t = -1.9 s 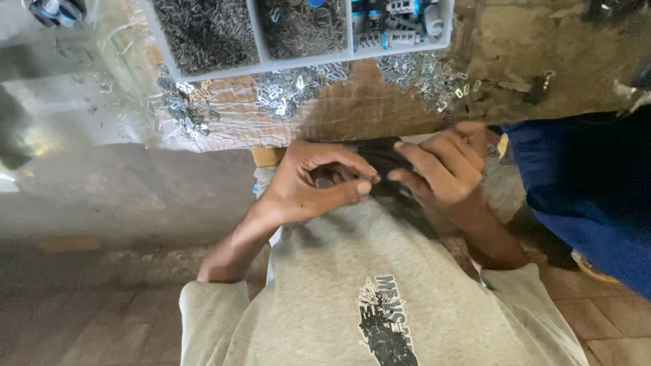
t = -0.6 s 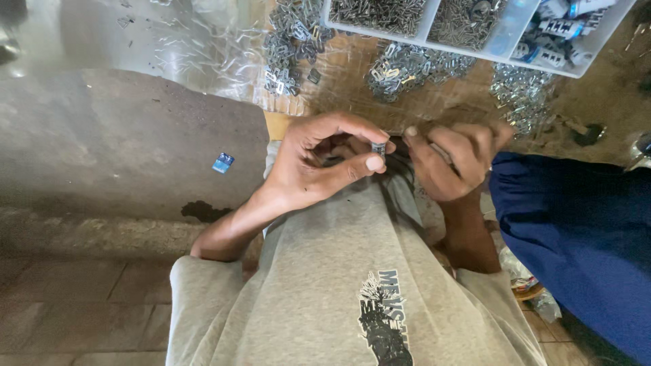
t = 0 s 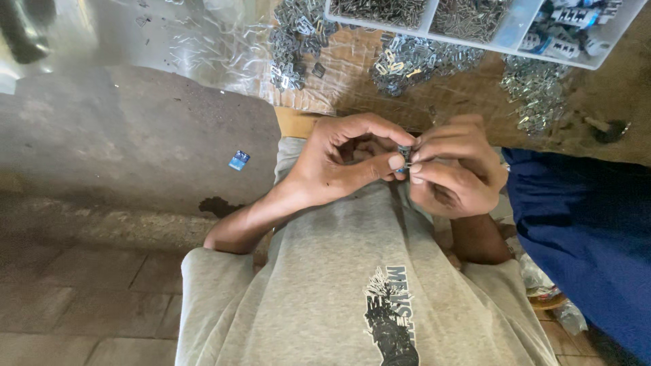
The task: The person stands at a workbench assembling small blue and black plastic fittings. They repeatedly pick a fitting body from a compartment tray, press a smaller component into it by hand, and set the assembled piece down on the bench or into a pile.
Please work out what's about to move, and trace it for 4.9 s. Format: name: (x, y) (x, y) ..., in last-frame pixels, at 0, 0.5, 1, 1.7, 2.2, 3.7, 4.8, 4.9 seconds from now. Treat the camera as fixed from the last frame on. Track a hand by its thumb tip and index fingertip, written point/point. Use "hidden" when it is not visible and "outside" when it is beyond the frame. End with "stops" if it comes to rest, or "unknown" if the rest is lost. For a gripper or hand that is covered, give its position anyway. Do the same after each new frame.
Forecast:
grey lock cylinder with blue end: (403, 160) (406, 164) (388, 151) (380, 145) (349, 145) (273, 129) (409, 178) (414, 155)
black-headed key with ring: (609, 131) (609, 131) (609, 131) (609, 131) (609, 131) (609, 131) (609, 131) (592, 132)
left hand: (397, 162)/(407, 141) (403, 170)/(411, 149) (386, 155)/(393, 131) (374, 147)/(384, 121) (348, 156)/(352, 133) (268, 127)/(265, 105) (408, 180)/(419, 164) (409, 163)/(422, 135)
right hand: (406, 161)/(418, 167) (408, 182)/(424, 189) (416, 143)/(418, 142) (383, 139)/(391, 141) (351, 159)/(368, 162) (313, 112)/(320, 85) (471, 174)/(480, 151) (619, 131)/(628, 116)

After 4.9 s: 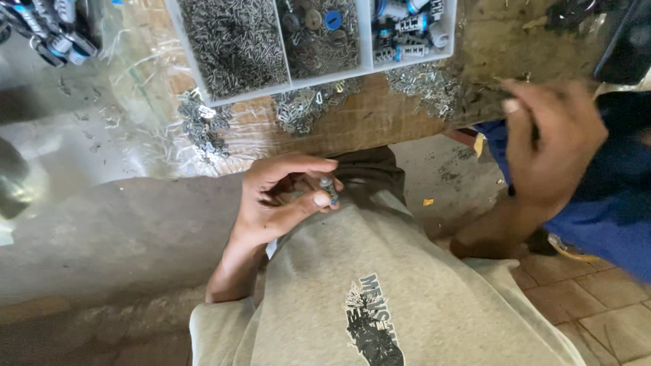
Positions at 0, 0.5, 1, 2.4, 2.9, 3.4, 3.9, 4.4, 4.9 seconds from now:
grey lock cylinder with blue end: (329, 191) (342, 180) (357, 171) hidden hidden hidden hidden hidden hidden
black-headed key with ring: (494, 103) (438, 130) (375, 160) hidden hidden hidden hidden hidden hidden
black-headed key with ring: hidden hidden hidden hidden hidden hidden (578, 65) (558, 90) (563, 84)
left hand: (327, 199)/(328, 173) (347, 190)/(341, 171) (350, 180)/(346, 159) (283, 132)/(278, 124) (300, 114)/(302, 104) (304, 111)/(307, 105) (305, 114)/(307, 106) (419, 93)/(432, 47) (457, 44)/(467, 6)
right hand: (491, 107)/(491, 94) (477, 144)/(470, 136) (363, 186)/(372, 139) unknown

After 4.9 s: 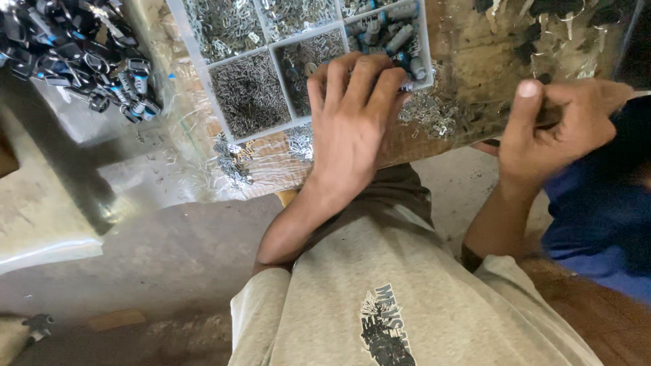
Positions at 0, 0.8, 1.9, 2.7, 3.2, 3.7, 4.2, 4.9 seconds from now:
grey lock cylinder with blue end: hidden (195, 122) (218, 134) (225, 142) (222, 148) (214, 145) (216, 146) (209, 133)
black-headed key with ring: (547, 110) (519, 94) stops
left hand: (404, 97)/(400, 72) (187, 127)/(185, 114) (216, 146)/(208, 128) (224, 150)/(217, 136) (221, 157)/(207, 141) (212, 156)/(198, 142) (212, 154)/(200, 140) (208, 141)/(193, 127)
right hand: (527, 84)/(538, 107) (247, 100)/(255, 87) (237, 127)/(241, 124) (233, 145)/(244, 137) (231, 149)/(238, 141) (221, 136)/(232, 131) (223, 134)/(230, 109) (232, 107)/(241, 105)

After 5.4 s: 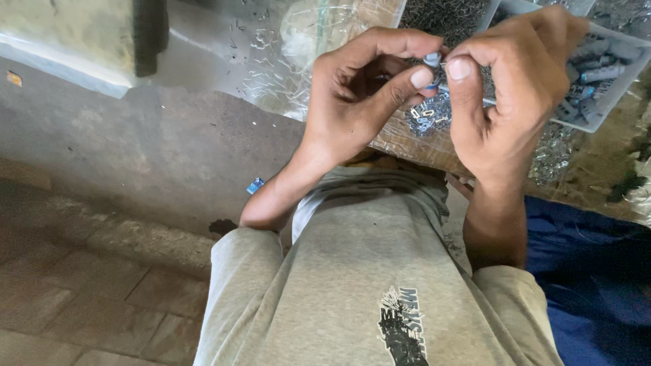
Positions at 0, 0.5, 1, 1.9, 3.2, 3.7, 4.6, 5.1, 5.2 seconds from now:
grey lock cylinder with blue end: (431, 71) (431, 78) (429, 78) (429, 76) (457, 192) (460, 196) (460, 219) (457, 189) (456, 188)
left hand: (423, 78)/(425, 50) (422, 83)/(427, 53) (422, 85)/(426, 55) (419, 81)/(423, 54) (450, 192)/(457, 174) (453, 197)/(461, 179) (454, 219)/(464, 207) (455, 188)/(464, 176) (453, 188)/(461, 175)
right hand: (451, 53)/(459, 60) (450, 63)/(458, 70) (445, 62)/(455, 70) (442, 56)/(453, 67) (605, 193)/(622, 194) (501, 189)/(526, 176) (462, 218)/(488, 204) (476, 181)/(499, 166) (482, 183)/(487, 177)

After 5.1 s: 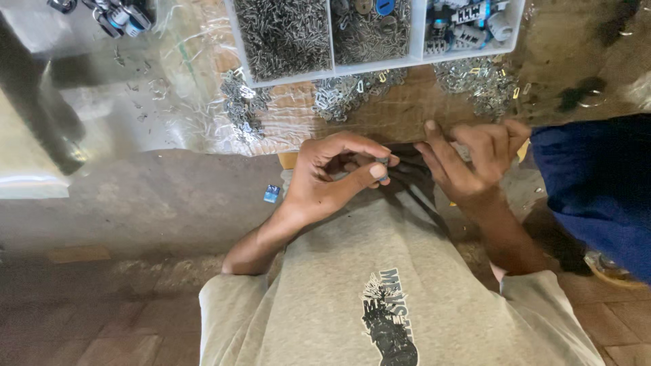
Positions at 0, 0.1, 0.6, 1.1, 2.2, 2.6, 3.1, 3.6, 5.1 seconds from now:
grey lock cylinder with blue end: (382, 170) (382, 169) (389, 166) (387, 163) (390, 173) (377, 182) (381, 172) (366, 195) (340, 170)
left hand: (380, 170)/(384, 154) (379, 170)/(383, 154) (383, 169)/(389, 151) (381, 163)/(387, 147) (390, 173)/(394, 154) (376, 180)/(383, 165) (378, 176)/(382, 156) (362, 197)/(367, 181) (337, 176)/(339, 157)
right hand: (416, 144)/(427, 124) (421, 144)/(419, 139) (396, 153)/(404, 153) (428, 130)/(435, 129) (401, 160)/(406, 165) (394, 163)/(410, 129) (404, 162)/(419, 169) (370, 196)/(389, 171) (372, 158)/(372, 150)

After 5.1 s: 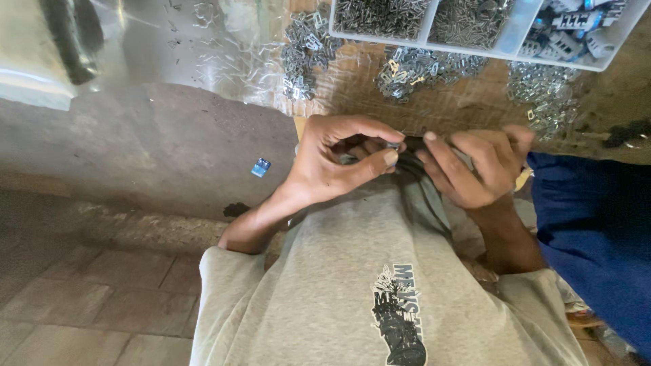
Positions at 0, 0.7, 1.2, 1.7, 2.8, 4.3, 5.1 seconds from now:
grey lock cylinder with blue end: (393, 153) (385, 153) (286, 133) (319, 144) (387, 144) hidden hidden
left hand: (388, 158)/(396, 138) (384, 159)/(390, 137) (283, 137)/(276, 115) (310, 145)/(314, 123) (391, 156)/(378, 137) (416, 126)/(411, 101) (586, 9)/outside
right hand: (423, 149)/(428, 140) (389, 154)/(405, 172) (322, 123)/(323, 74) (338, 137)/(334, 135) (634, 144)/outside outside outside

